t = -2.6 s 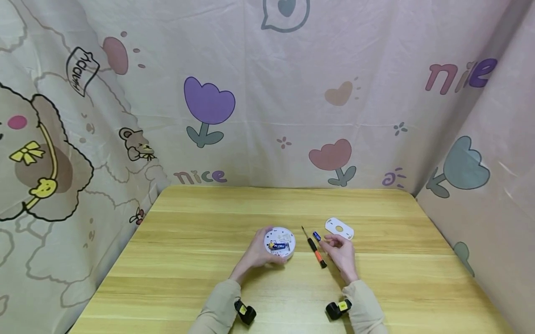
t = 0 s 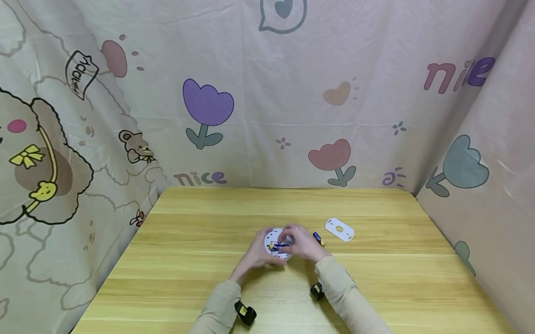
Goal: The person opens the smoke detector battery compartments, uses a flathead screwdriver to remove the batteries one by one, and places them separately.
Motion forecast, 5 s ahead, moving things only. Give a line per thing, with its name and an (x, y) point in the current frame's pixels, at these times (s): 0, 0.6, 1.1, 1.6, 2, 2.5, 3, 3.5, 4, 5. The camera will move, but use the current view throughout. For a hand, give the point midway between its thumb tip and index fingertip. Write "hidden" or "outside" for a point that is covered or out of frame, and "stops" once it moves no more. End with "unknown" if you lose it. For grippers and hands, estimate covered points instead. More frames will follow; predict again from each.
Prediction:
blue and yellow battery: (278, 247) (279, 247) (278, 247) (278, 245) (281, 239) (280, 237) (283, 235) (291, 232) (303, 230) (323, 228)
right hand: (273, 251) (272, 251) (273, 250) (274, 249) (275, 245) (276, 241) (279, 238) (287, 236) (301, 233) (321, 231)

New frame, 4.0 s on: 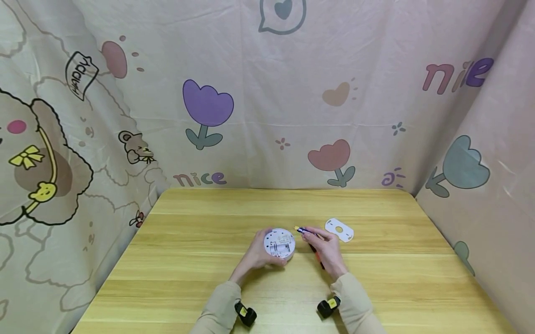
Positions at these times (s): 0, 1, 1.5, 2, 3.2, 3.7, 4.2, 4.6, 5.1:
blue and yellow battery: (303, 230) (322, 228) (325, 233) stops
right hand: (301, 233) (321, 231) (324, 237) (324, 239) (323, 242) (324, 242) (324, 242) (326, 240) (333, 236)

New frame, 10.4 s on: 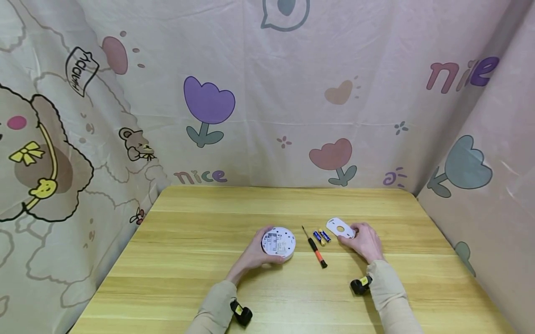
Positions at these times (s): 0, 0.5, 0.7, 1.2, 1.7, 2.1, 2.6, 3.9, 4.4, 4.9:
white mounting plate with hole: (341, 229) (343, 228) (343, 227) (339, 225) (332, 225) (324, 227) (313, 230) (286, 241) (280, 242) (280, 241)
right hand: (342, 236) (344, 235) (345, 234) (341, 231) (333, 231) (325, 233) (314, 238) (287, 246) (281, 246) (280, 246)

